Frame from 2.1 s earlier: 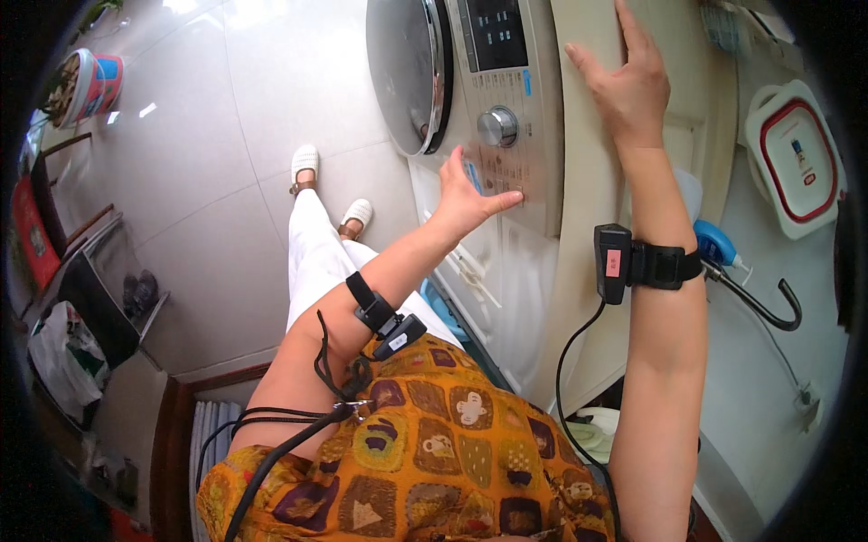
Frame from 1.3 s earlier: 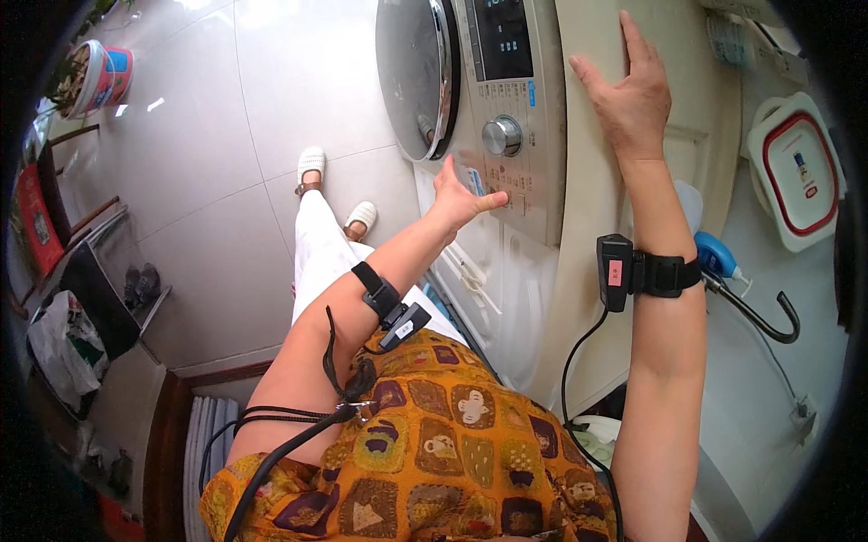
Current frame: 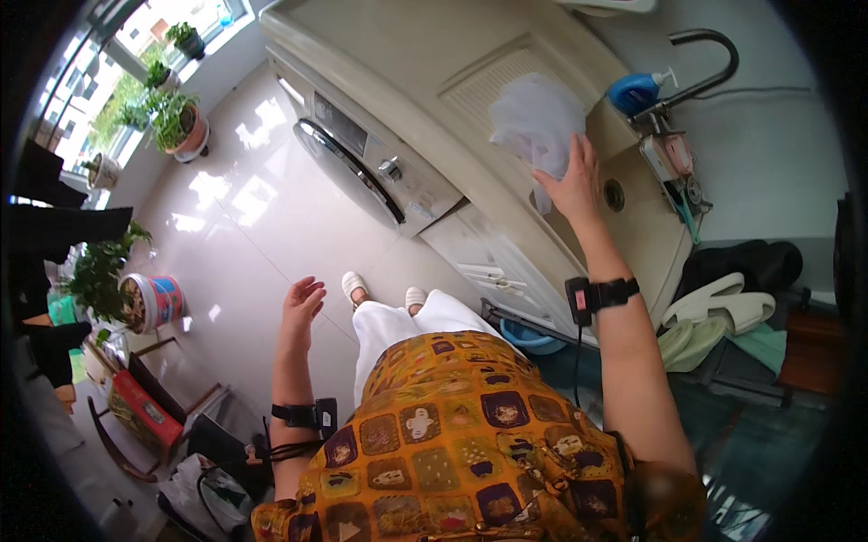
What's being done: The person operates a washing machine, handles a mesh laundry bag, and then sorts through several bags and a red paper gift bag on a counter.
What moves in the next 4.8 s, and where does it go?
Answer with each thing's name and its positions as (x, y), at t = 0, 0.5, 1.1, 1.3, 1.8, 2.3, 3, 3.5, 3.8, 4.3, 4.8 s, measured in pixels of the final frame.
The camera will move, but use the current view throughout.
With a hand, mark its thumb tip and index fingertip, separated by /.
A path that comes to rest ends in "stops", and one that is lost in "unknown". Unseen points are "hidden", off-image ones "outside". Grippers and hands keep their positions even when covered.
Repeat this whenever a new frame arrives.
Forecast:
white mesh laundry bag with pink zipper: (537, 125) (690, 259) (495, 322) (470, 314) (336, 342) (168, 284) (286, 337) (265, 328) (272, 339) (255, 372) (254, 377)
left hand: (321, 290)/(314, 278) (432, 243)/(408, 151) (287, 223)/(327, 203) (288, 224)/(333, 200) (264, 223)/(254, 222) (102, 267)/(93, 246) (277, 302)/(273, 303) (267, 335)/(266, 336) (273, 339)/(272, 341) (272, 348)/(272, 351) (271, 358)/(270, 364)
right hand: (547, 166)/(570, 138) (658, 134)/(626, 118) (519, 162)/(486, 157) (496, 183)/(469, 178) (365, 294)/(377, 265) (309, 252)/(307, 253) (397, 212)/(407, 219) (429, 183)/(450, 195) stops

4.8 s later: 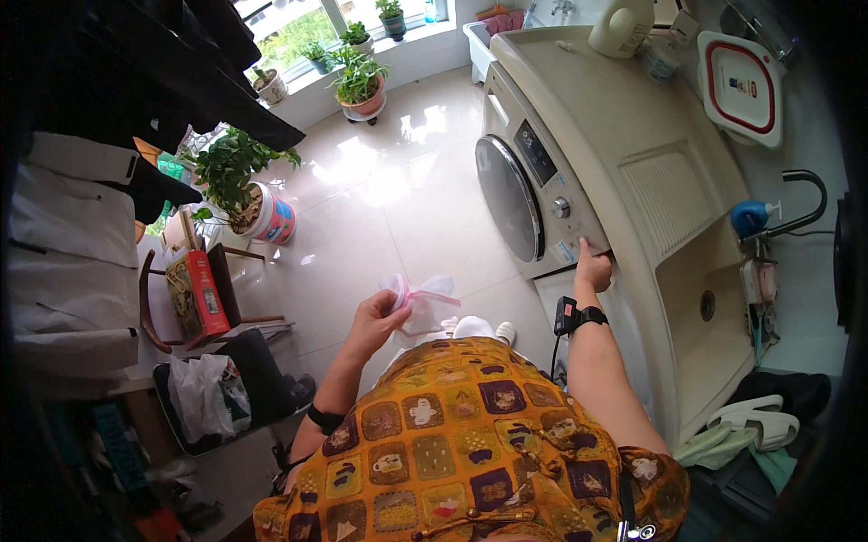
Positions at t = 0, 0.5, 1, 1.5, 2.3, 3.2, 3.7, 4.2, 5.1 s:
white mesh laundry bag with pink zipper: (422, 302) (422, 308) (420, 308) (415, 313) (409, 311) (418, 313) (407, 313) (408, 313) (417, 315)
left hand: (410, 307)/(404, 312) (408, 313)/(403, 318) (408, 313)/(404, 317) (410, 312)/(407, 314) (396, 320)/(387, 325) stops
right hand: (582, 240)/(593, 260) (581, 240)/(591, 259) (580, 240)/(592, 260) (579, 240)/(591, 261) (572, 244)/(583, 263) (573, 245)/(584, 262) (576, 243)/(585, 264) (573, 245)/(584, 262) (566, 248)/(586, 262)

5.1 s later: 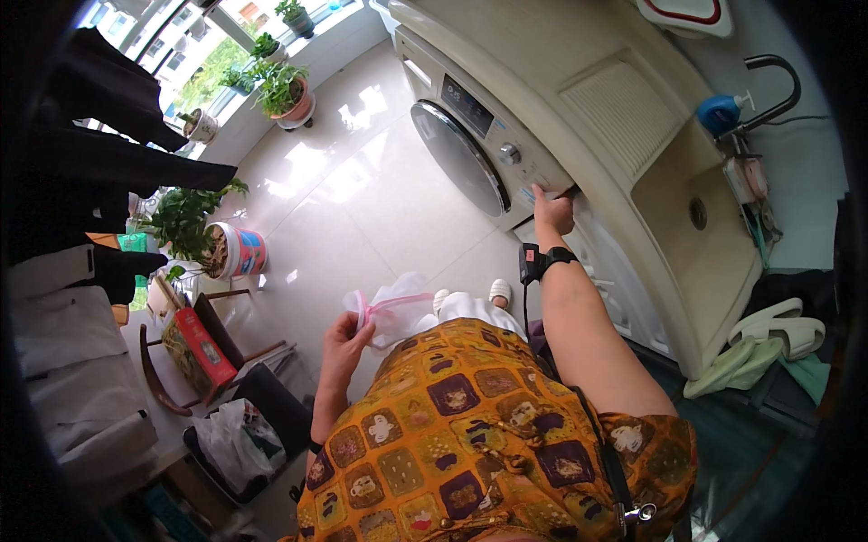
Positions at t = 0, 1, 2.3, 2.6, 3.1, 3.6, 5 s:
white mesh laundry bag with pink zipper: (393, 306) (401, 300) (419, 310) (410, 311) (431, 299) (575, 237) (572, 240)
left hand: (372, 323)/(370, 325) (381, 313)/(379, 313) (414, 307)/(410, 310) (384, 325)/(375, 332) (401, 298)/(402, 293) (476, 225)/(471, 217) (493, 219)/(468, 195)
right hand: (535, 187)/(562, 195) (490, 243)/(499, 246) (420, 299)/(426, 296) (440, 287)/(441, 291) (465, 293)/(465, 300) (631, 217)/(642, 217) (650, 204)/(650, 217)

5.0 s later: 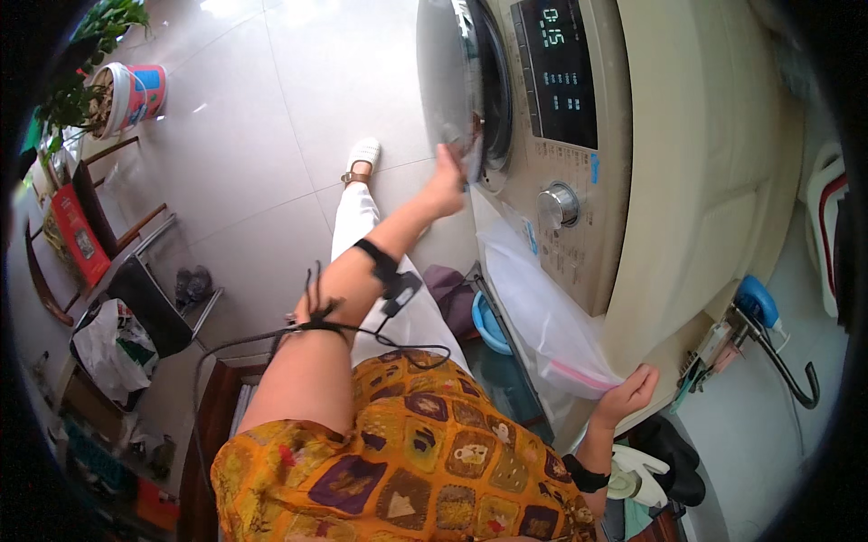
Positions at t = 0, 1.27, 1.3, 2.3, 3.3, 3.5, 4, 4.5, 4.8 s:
left hand: (459, 193)/(443, 141) (547, 247)/(529, 222) (547, 247)/(529, 221) (497, 252)/(488, 239) (491, 255)/(485, 241) (489, 250)/(480, 226) (487, 225)/(460, 185) (502, 233)/(479, 194) (502, 249)/(500, 223)

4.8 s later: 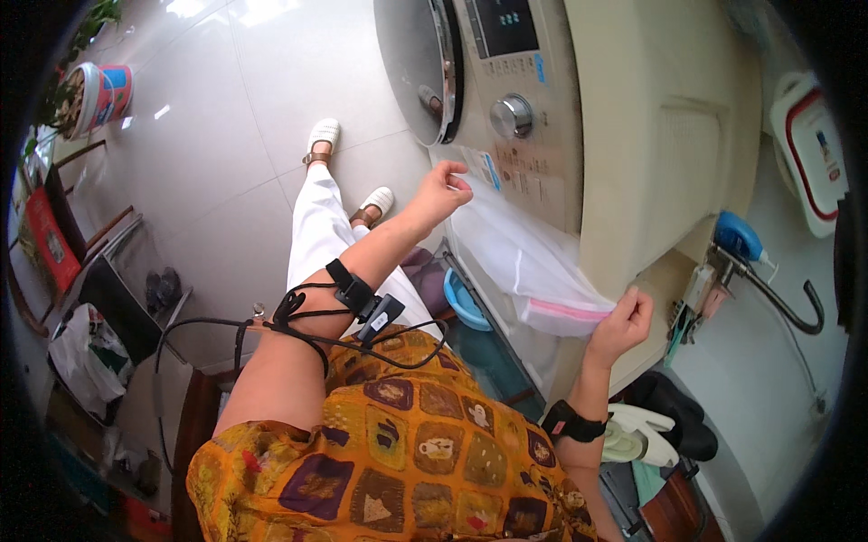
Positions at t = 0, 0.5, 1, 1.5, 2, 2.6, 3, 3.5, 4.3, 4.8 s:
white mesh laundry bag with pink zipper: (526, 264) (516, 282) (443, 299) (469, 392) (393, 313) (354, 354) (433, 314) (516, 254) hidden hidden
white cabinet door: hidden (523, 233) (523, 233) (523, 233) (523, 233) (479, 232) (442, 220) (444, 203) (448, 213) (451, 215)
left hand: (469, 195)/(465, 172) (516, 337)/(517, 318) (461, 394)/(448, 371) (461, 409)/(455, 397) (432, 297)/(438, 285) (444, 268)/(460, 257) (392, 237)/(404, 231) (386, 205)/(390, 199) (383, 214)/(389, 210) (386, 216)/(392, 212)
right hand: (635, 289)/(624, 299) (563, 329)/(556, 331) (478, 302)/(472, 303) (437, 306)/(412, 288) (402, 341)/(400, 324) (347, 379)/(354, 376) (452, 318)/(454, 298) (523, 239)/(525, 224) (508, 251)/(511, 239) (521, 219)/(526, 209)

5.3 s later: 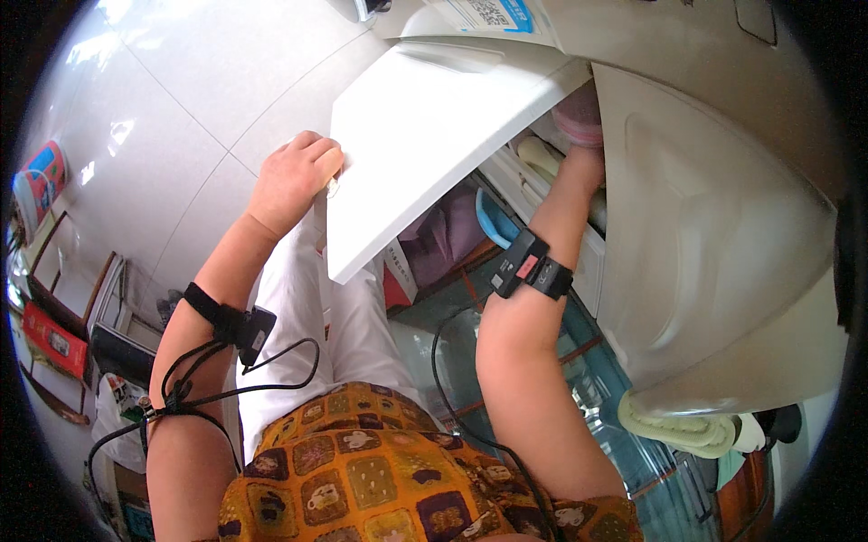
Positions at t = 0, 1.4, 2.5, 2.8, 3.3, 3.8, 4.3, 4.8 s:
white cabinet door: (434, 135) (439, 133) (468, 85) stops
red paper gift bag: (399, 276) (399, 276) (399, 276) (399, 276) (399, 276) (399, 276) (399, 276) (370, 319)
left hand: (331, 170)/(331, 163) (353, 182)/(355, 176) (299, 215)/(300, 201) (240, 261)/(235, 251) (248, 289)/(252, 282) (392, 259)/(395, 257) (348, 231)/(348, 217) (325, 312)/(334, 306)
right hand: (575, 91)/(583, 80) (633, 165)/(634, 129) outside outside outside outside (356, 352)/(369, 336) (364, 315)/(348, 307)

